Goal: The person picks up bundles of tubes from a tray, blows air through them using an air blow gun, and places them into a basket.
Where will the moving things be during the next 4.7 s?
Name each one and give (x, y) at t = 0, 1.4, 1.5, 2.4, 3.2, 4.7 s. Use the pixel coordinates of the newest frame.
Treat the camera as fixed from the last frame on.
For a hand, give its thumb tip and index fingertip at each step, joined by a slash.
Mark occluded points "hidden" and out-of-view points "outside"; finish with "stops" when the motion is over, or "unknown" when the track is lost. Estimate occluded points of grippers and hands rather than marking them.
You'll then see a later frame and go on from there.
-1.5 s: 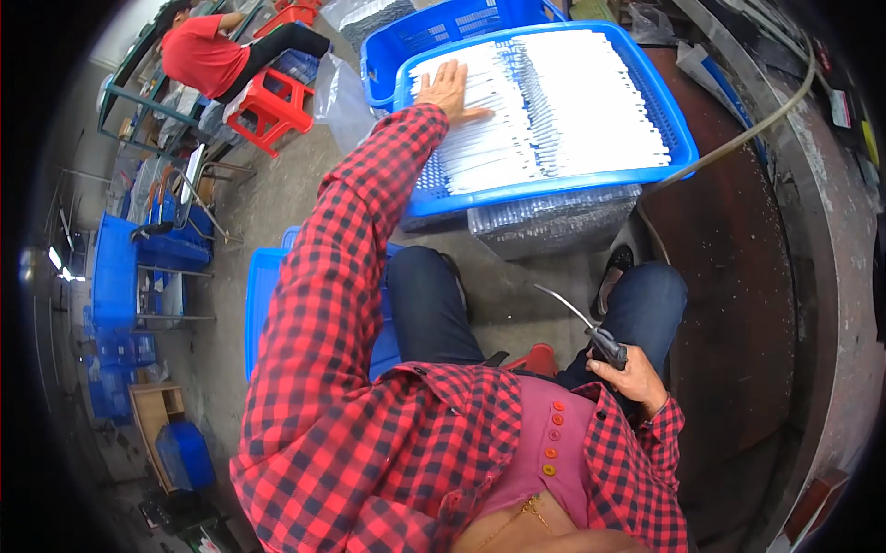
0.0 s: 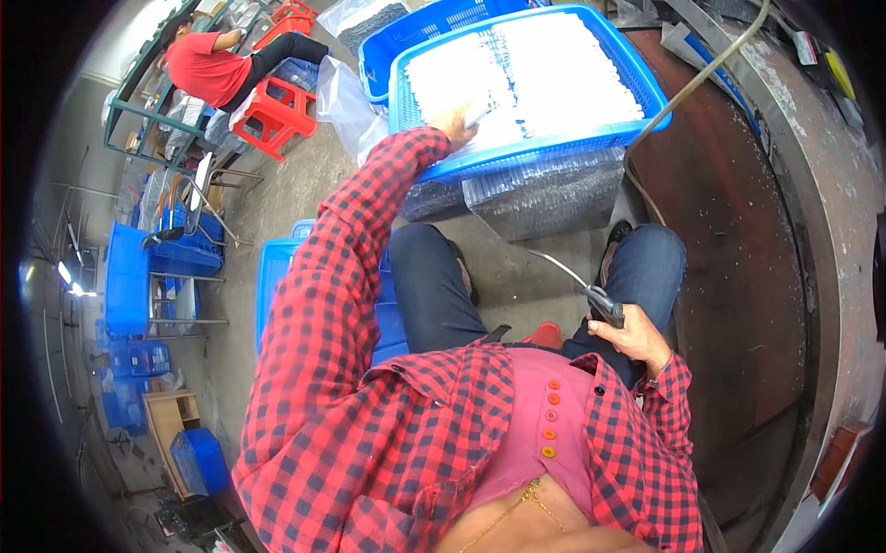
black air blow gun with curved metal nozzle: (604, 304) (619, 223) (595, 221) (624, 322) (593, 334) (596, 328)
bundle of silver metal tubes: hidden (525, 288) (526, 287) (494, 280) (497, 288) (500, 289)
left hand: (475, 126)/(474, 104) (548, 305)/(549, 302) (547, 305)/(546, 302) (506, 282)/(504, 272) (505, 292)/(503, 283) (511, 294)/(504, 285)
right hand: (592, 325)/(601, 327) (595, 241)/(602, 226) (580, 243)/(588, 227) (603, 337)/(610, 346) (587, 351)/(597, 352) (592, 344)/(604, 351)

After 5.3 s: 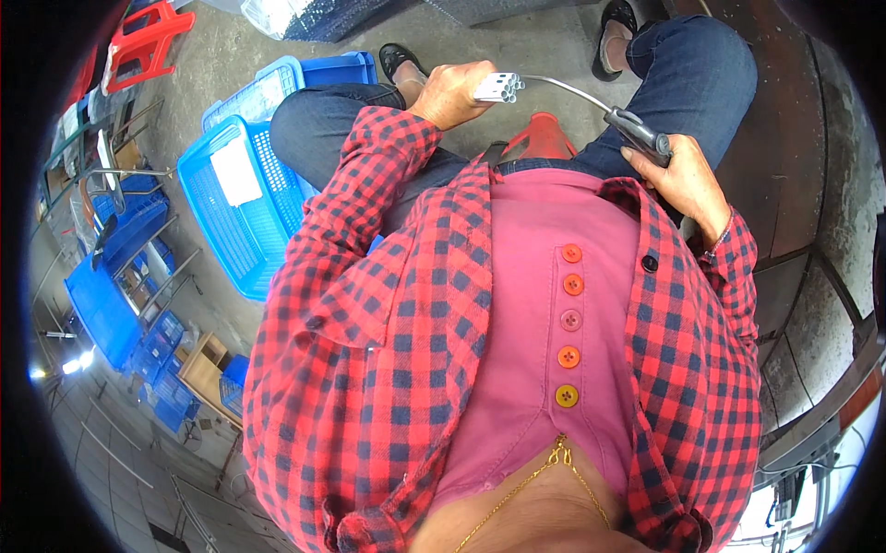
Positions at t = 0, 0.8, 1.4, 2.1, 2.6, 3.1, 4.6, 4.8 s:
black air blow gun with curved metal nozzle: (634, 131) (636, 142) (636, 143) (638, 140) (632, 134) (679, 98) (619, 80) (617, 83)
bundle of silver metal tubes: (482, 88) (481, 87) (482, 86) (482, 89) (482, 89) (442, 38) hidden hidden
left hand: (499, 92)/(488, 81) (499, 92)/(490, 80) (501, 92)/(489, 79) (499, 92)/(490, 80) (500, 91)/(486, 80) (463, 45)/(460, 30) (239, 144)/(225, 159) (227, 189)/(222, 205)
right hand: (630, 155)/(646, 164) (629, 164)/(641, 169) (623, 169)/(638, 175) (627, 163)/(641, 164) (626, 152)/(643, 162) (650, 119)/(645, 110) (603, 117)/(609, 117) (600, 117)/(605, 112)

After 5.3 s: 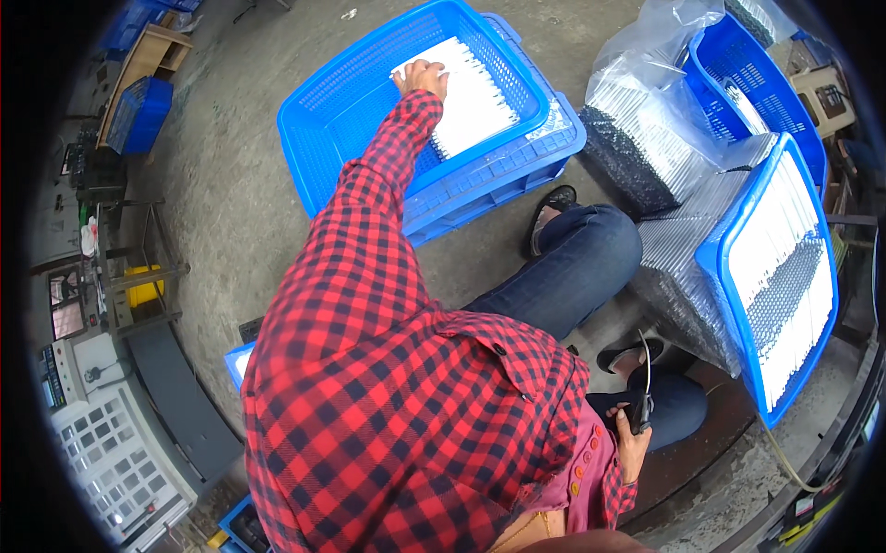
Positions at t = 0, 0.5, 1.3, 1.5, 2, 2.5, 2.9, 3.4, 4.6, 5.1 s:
black air blow gun with curved metal nozzle: (642, 409) (647, 407) (630, 393) (628, 396) (651, 417) (648, 423) stops
bundle of silver metal tubes: hidden hidden hidden hidden hidden hidden hidden hidden (776, 202) (823, 295)
left hand: (439, 72)/(433, 62) (462, 65)/(449, 50) (479, 93)/(461, 70) (480, 95)/(466, 74) (737, 248)/(760, 224) (716, 242)/(735, 237) (698, 234)/(719, 226) (716, 247)/(728, 239) (791, 222)/(768, 221) (823, 321)/(821, 311)
right hand: (622, 410)/(621, 406) (625, 408)/(624, 407) (613, 399)/(608, 400) (610, 404)/(606, 406) (637, 418)/(632, 413) (634, 426)/(630, 418) stops

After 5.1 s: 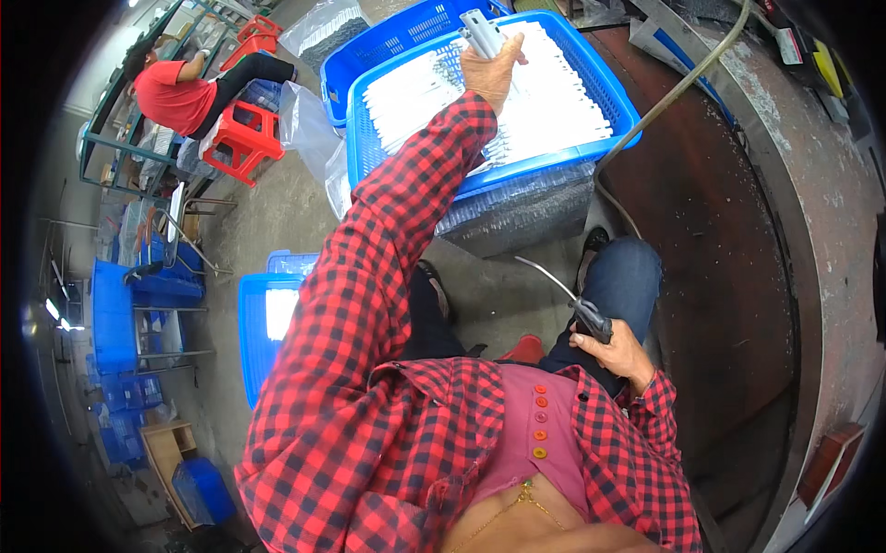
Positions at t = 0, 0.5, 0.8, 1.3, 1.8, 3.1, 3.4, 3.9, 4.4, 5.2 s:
black air blow gun with curved metal nozzle: (590, 318) (590, 320) (591, 318) (596, 314) (595, 326) (563, 328) (565, 324) stops
bundle of silver metal tubes: (487, 44) (514, 55) (539, 62) (461, 62) (463, 270) (470, 283) stops
left hand: (521, 41)/(514, 43) (549, 55)/(542, 64) (567, 70)/(562, 83) (498, 57)/(487, 66) (468, 283)/(469, 264) (476, 293)/(474, 285) stops
right hand: (578, 339)/(579, 336) (577, 338)/(579, 335) (577, 337)/(580, 335) (582, 335)/(580, 331) (577, 349)/(579, 348) (552, 343)/(565, 352) stops

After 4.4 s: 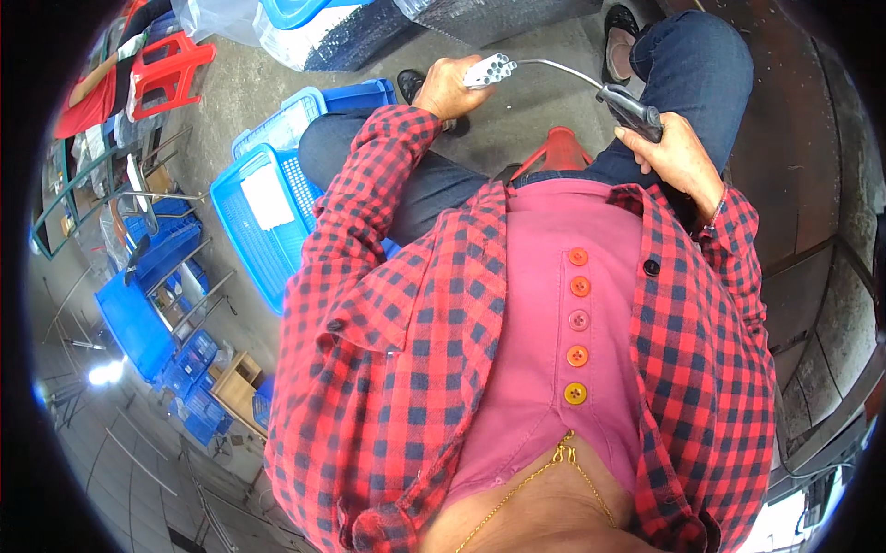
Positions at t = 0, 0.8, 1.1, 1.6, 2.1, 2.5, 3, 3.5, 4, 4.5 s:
black air blow gun with curved metal nozzle: (629, 109) (630, 106) (629, 105) (626, 114) (629, 113) (627, 110) (664, 86) (629, 87) (604, 93) (588, 85)
bundle of silver metal tubes: (479, 75) (480, 77) (479, 77) (480, 76) (479, 75) (483, 76) (432, 72) (260, 219) (254, 201) hidden
left hand: (488, 83)/(484, 76) (489, 86)/(486, 77) (489, 85)/(487, 77) (489, 85)/(489, 75) (490, 83)/(489, 74) (490, 84)/(493, 72) (449, 82)/(444, 75) (262, 197)/(260, 205) (263, 188)/(252, 206) (242, 227)/(235, 234)
right hand: (621, 133)/(637, 146) (617, 131)/(635, 147) (617, 131)/(632, 147) (615, 140)/(632, 153) (620, 138)/(637, 155) (616, 136)/(633, 151) (645, 108)/(646, 117) (615, 115)/(617, 115) (593, 129)/(611, 134) (575, 120)/(594, 125)

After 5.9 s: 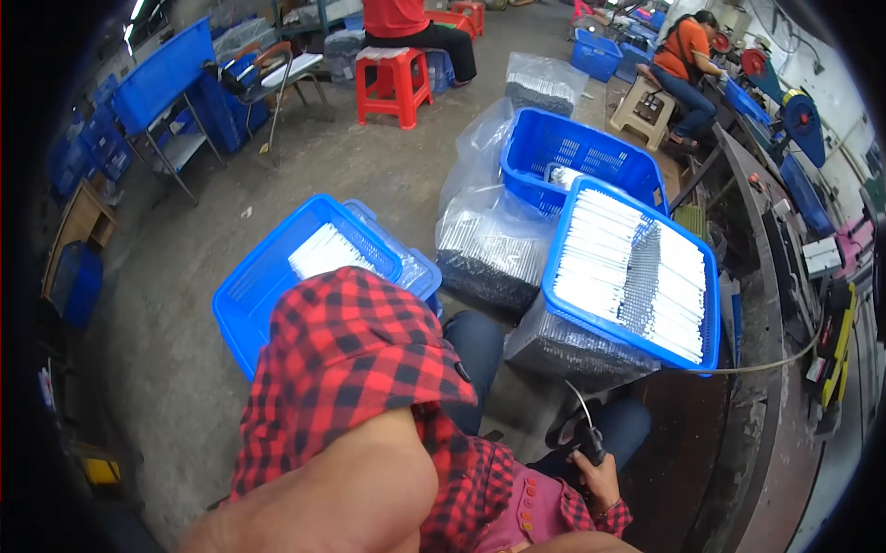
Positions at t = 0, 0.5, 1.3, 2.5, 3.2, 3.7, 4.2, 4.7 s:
black air blow gun with curved metal nozzle: (591, 442) (607, 448) (607, 451) (605, 453) (598, 450) stops
bundle of silver metal tubes: hidden hidden hidden hidden (603, 211) (600, 202) (686, 260) (687, 270)
right hand: (574, 455)/(573, 460) (592, 455)/(588, 455) (592, 460)/(588, 458) stops

